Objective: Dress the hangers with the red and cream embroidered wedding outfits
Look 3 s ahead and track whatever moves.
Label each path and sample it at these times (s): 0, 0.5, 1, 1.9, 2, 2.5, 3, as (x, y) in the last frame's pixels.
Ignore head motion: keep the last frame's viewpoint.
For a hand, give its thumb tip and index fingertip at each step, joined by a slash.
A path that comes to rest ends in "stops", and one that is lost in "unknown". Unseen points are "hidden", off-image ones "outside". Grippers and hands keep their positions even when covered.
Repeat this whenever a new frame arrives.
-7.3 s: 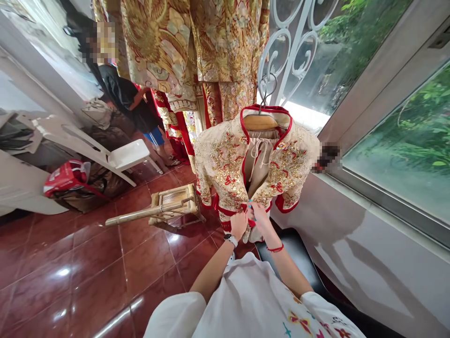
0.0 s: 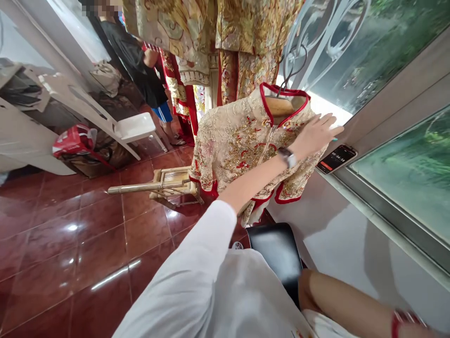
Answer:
cream embroidered jacket with red trim: (262, 150) (264, 148) (262, 152) (263, 153) (262, 154) (258, 160) (258, 161)
left hand: (328, 134)/(328, 135) (226, 101)/(220, 114) (214, 187)/(212, 189) (203, 162)/(201, 159) (202, 158)/(202, 157) (197, 154)/(201, 151) (201, 156)/(202, 151)

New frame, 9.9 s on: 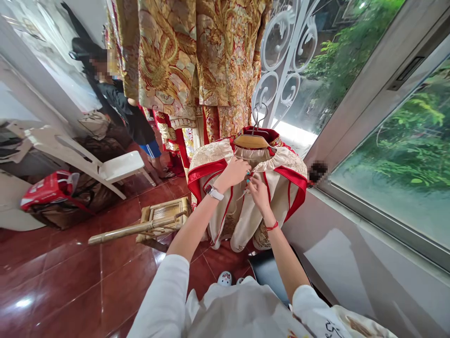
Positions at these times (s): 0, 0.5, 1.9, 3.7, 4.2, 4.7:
cream skirt with red trim: (247, 195) (247, 199) (247, 198) (253, 207) (254, 202) (240, 229)
left hand: (246, 171)/(248, 173) (250, 175)/(253, 177) (236, 190)/(238, 193) (211, 151)/(216, 152) (211, 152)/(216, 149) (204, 204)/(210, 200)
right hand: (248, 182)/(244, 181) (258, 177)/(257, 177) unknown

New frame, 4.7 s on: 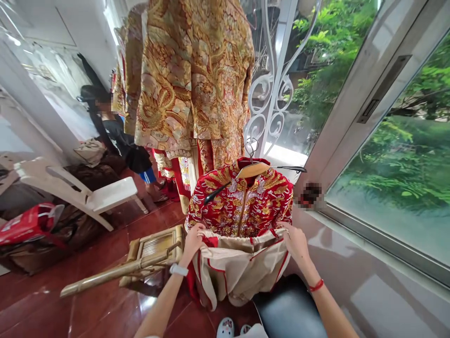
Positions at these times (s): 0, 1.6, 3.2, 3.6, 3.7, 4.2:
cream skirt with red trim: (240, 265) hidden (321, 337) stops
left hand: (200, 237)/(207, 231) (245, 260)/(250, 245) (247, 189)/(248, 185) (250, 192)/(249, 187) (250, 191)/(249, 187) (246, 194)/(246, 189)

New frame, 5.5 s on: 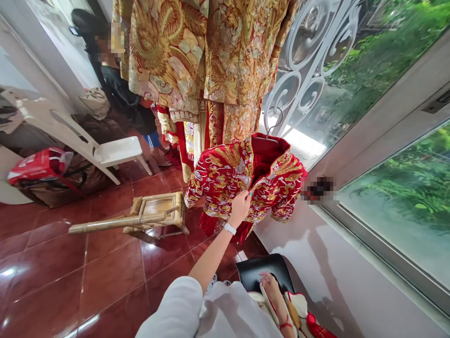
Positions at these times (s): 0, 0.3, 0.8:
red embroidered jacket: (247, 183) (249, 187) (251, 192)
left hand: (248, 196)/(250, 202) (236, 235)/(240, 237) (227, 254)/(232, 257)
right hand: (260, 275)/(259, 276) (251, 243)/(249, 244) (245, 235)/(245, 243)

